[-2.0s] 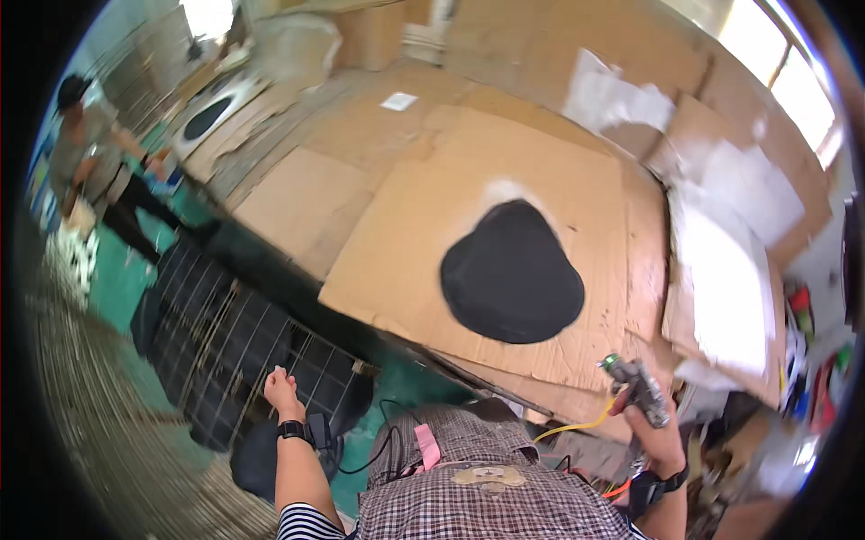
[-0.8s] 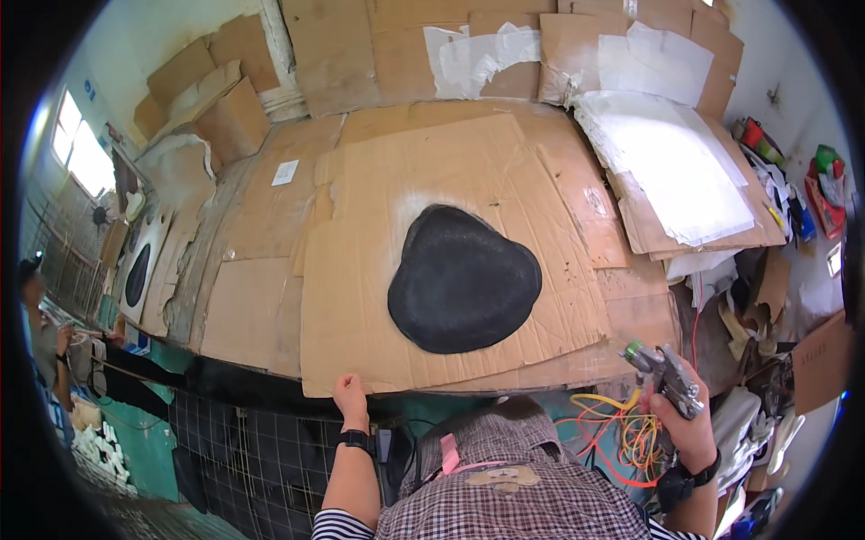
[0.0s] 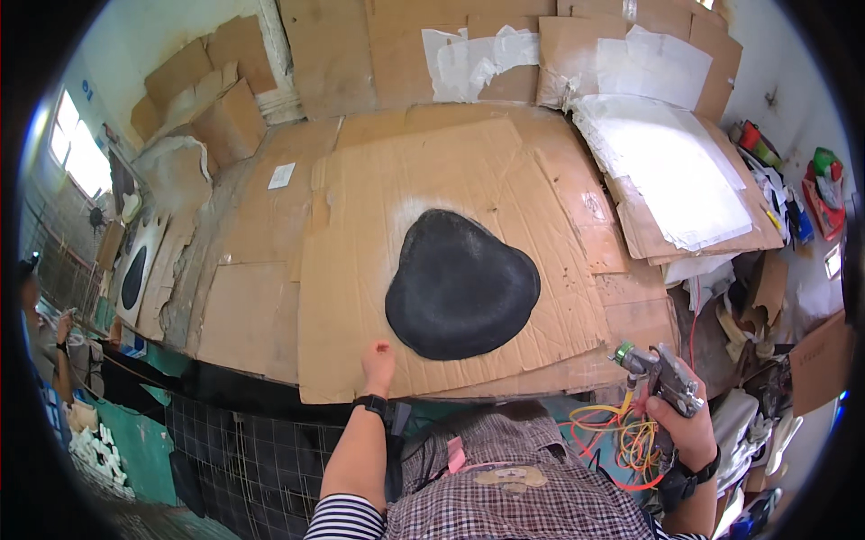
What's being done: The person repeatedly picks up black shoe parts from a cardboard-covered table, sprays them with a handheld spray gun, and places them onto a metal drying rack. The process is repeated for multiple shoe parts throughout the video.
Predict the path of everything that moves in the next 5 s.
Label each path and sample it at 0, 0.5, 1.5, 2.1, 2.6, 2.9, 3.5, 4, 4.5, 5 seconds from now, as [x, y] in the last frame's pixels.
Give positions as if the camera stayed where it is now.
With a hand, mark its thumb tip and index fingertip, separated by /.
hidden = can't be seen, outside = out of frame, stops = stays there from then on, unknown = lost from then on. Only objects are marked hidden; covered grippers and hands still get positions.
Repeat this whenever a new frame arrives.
metal spray gun: [662, 377] [655, 398] [663, 419] [680, 381] [637, 374] [602, 372] [524, 391] [541, 400] [656, 362] [674, 409]
black fabric shoe part: [461, 288] [461, 288] [462, 288] [459, 287] [437, 213] [342, 308] [273, 454] [326, 465] stops
left hand: [388, 348]/[387, 344] [398, 328]/[392, 320] [404, 319]/[400, 321] [414, 323]/[407, 319] [388, 204]/[376, 193] [300, 323]/[285, 306] [268, 464]/[256, 468] [399, 489]/[399, 507] [328, 415]/[308, 420] [365, 375]/[345, 370]
right hand: [647, 400]/[650, 355] [643, 424]/[643, 382] [659, 445]/[656, 406] [667, 406]/[669, 370] [630, 403]/[627, 361] [603, 403]/[590, 363] [531, 421]/[507, 376] [546, 428]/[523, 385] [643, 386]/[637, 348] [664, 435]/[663, 394]

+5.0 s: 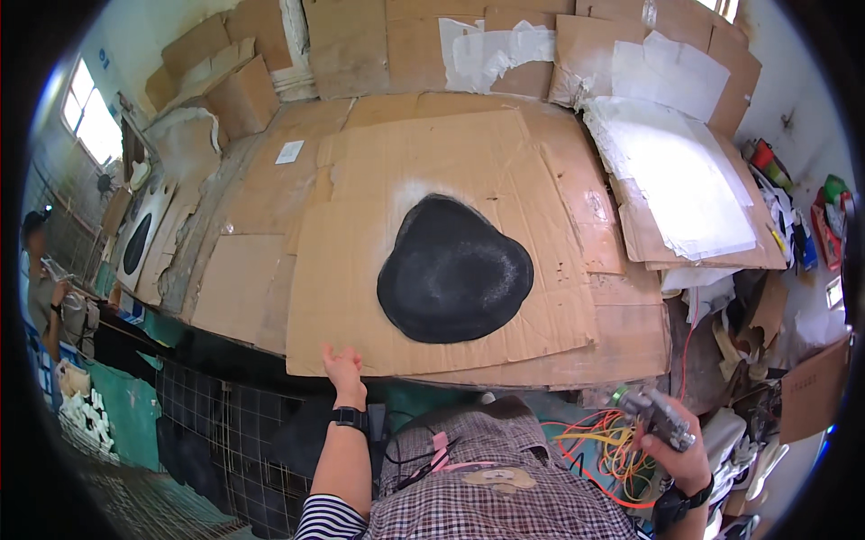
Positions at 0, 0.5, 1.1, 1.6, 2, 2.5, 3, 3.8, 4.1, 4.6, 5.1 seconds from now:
metal spray gun: [654, 416] [638, 372] [610, 407] [644, 379] [636, 405] [652, 426] [645, 426] [587, 367] [555, 339] [512, 333] [533, 327]
black fabric shoe part: [453, 273] [453, 273] [453, 273] [453, 273] [454, 274] [455, 273] [453, 273] [318, 233] [295, 387] [247, 460] [242, 486]
left hand: [351, 349]/[332, 343] [352, 356]/[335, 348] [367, 344]/[357, 335] [371, 325]/[370, 320] [384, 310]/[380, 304] [389, 303]/[387, 300] [401, 308]/[391, 300] [286, 247]/[277, 222] [255, 395]/[237, 379] [229, 491]/[222, 494] [311, 476]/[308, 481]
right hand: [640, 442]/[644, 399] [622, 399]/[629, 363] [600, 430]/[604, 385] [631, 397]/[638, 352] [631, 422]/[633, 381] [648, 437]/[653, 394] [643, 437]/[643, 397] [578, 397]/[568, 355] [527, 399]/[506, 361] [457, 415]/[440, 398] [467, 403]/[456, 370]

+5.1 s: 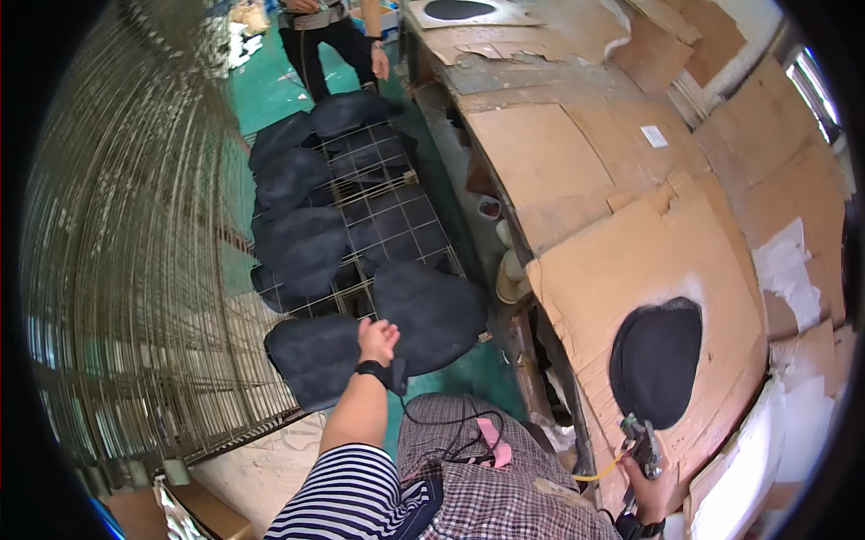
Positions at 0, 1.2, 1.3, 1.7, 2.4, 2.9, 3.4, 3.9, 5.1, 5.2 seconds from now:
metal spray gun: [643, 444] [628, 457] stops
left hand: [382, 324]/[366, 318] [454, 474]/[450, 466] [455, 479]/[443, 476] [458, 529]/[441, 520] [452, 535]/[432, 527] [445, 533]/[428, 522] [443, 527]/[424, 517] [444, 519]/[425, 512] [437, 505]/[425, 501] [447, 489]/[444, 486]
right hand: [627, 459]/[640, 432] [447, 496]/[439, 494] [451, 495]/[445, 495] [436, 508]/[435, 497] [427, 534]/[423, 531] [437, 507]/[440, 488] [431, 503]/[434, 489] [423, 502]/[425, 485] [449, 501]/[453, 501] [450, 499]/[452, 492]

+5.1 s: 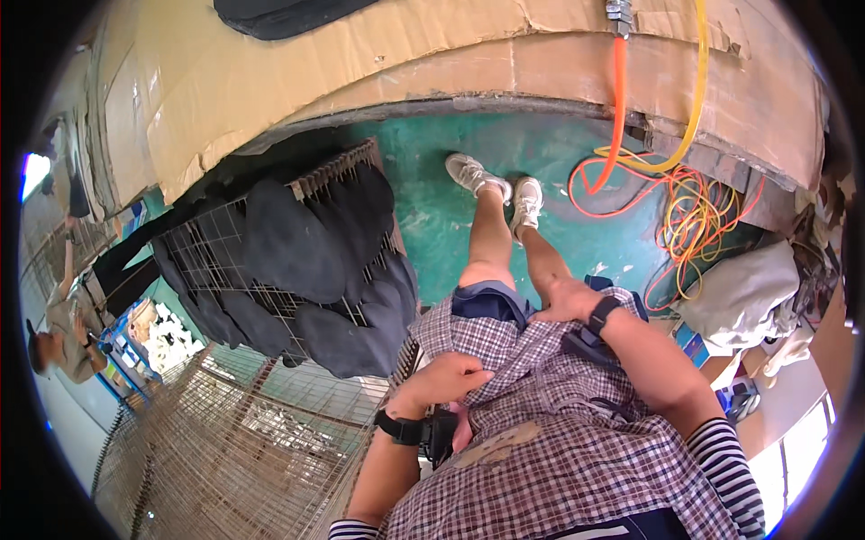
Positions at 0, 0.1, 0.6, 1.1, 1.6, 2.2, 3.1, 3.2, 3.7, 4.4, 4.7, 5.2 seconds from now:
metal spray gun: [619, 13] [619, 13] [619, 13] [619, 13] [619, 13] [619, 13] [619, 13] [619, 13] [619, 13] [619, 13] [619, 13] outside
left hand: [488, 375]/[471, 385] [482, 342]/[478, 339] [428, 356]/[424, 341] [412, 360]/[402, 346] [381, 321]/[326, 289] [351, 286]/[313, 255] [393, 6]/outside [413, 11]/outside [446, 28]/outside [433, 22]/outside [431, 24]/outside outside
right hand: [533, 317]/[546, 300] [522, 324]/[519, 309] [539, 393]/[516, 388] [528, 394]/[511, 388] [532, 245]/[525, 227] [600, 155]/[593, 114] outside [303, 0]/outside unknown

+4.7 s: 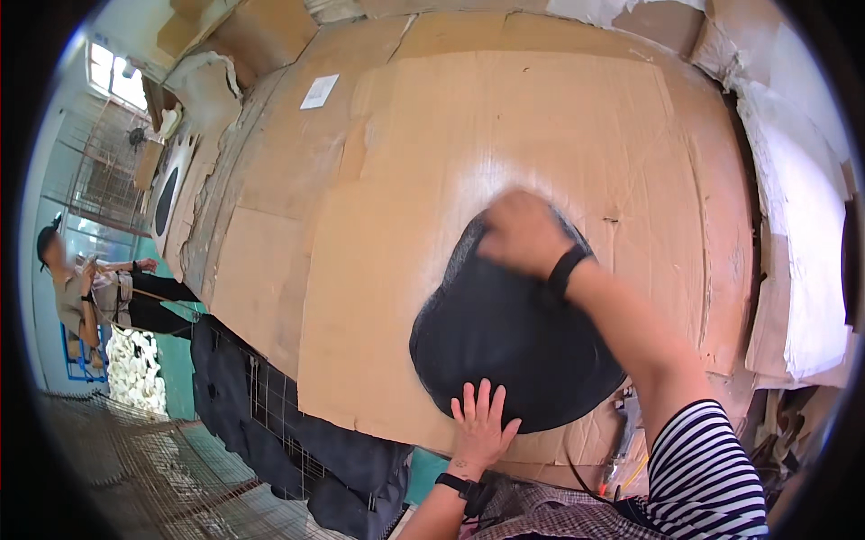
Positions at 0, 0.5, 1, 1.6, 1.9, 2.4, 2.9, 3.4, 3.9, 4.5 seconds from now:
metal spray gun: [629, 425] [646, 400] outside hidden hidden hidden hidden hidden hidden hidden
left hand: [517, 421]/[499, 388] [516, 419]/[497, 381] [398, 439]/[397, 431] [325, 442]/[328, 438] [304, 421]/[304, 414] [413, 440]/[412, 432] [404, 437]/[405, 430] [396, 433]/[398, 428] [400, 379]/[402, 373] [432, 360]/[426, 344]
right hand: [508, 252]/[509, 230] [619, 430]/[637, 401] outside/[680, 505] outside unknown

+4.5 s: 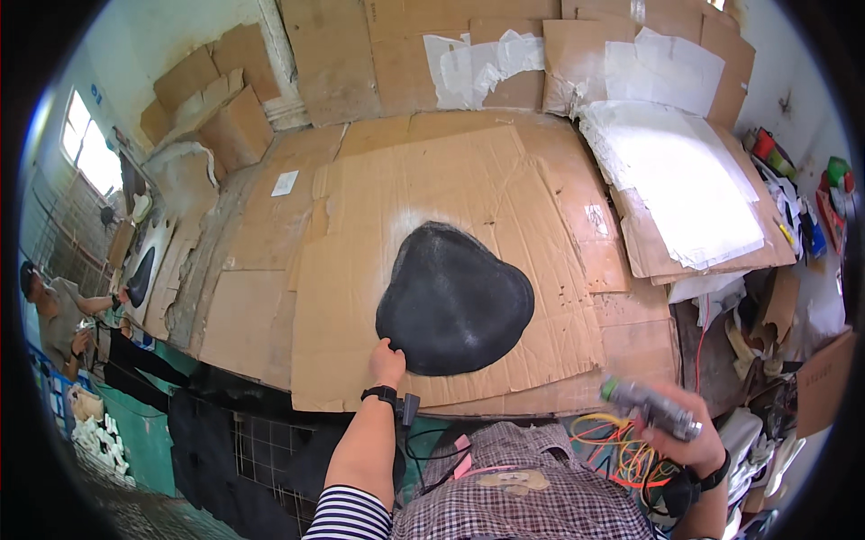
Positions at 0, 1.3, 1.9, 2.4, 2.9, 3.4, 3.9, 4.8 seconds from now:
metal spray gun: [653, 408] [606, 365] [494, 377] [432, 395] [419, 401] [420, 416] [423, 436] [514, 379]
black fabric shoe part: [453, 302] [358, 238] [239, 477] [215, 454] [257, 447] [264, 451] stops
left hand: [394, 351]/[388, 341] [354, 233]/[338, 199] [241, 450]/[228, 446] [231, 450]/[227, 456] [297, 440]/[296, 436] [299, 437]/[296, 423] [308, 455]/[317, 448] outside
right hand: [641, 436]/[640, 392] [607, 386]/[599, 374] [513, 395]/[483, 373] [448, 414]/[425, 389] [436, 420]/[415, 394] [436, 435]/[417, 409] [440, 448]/[415, 425] [527, 398]/[503, 377]

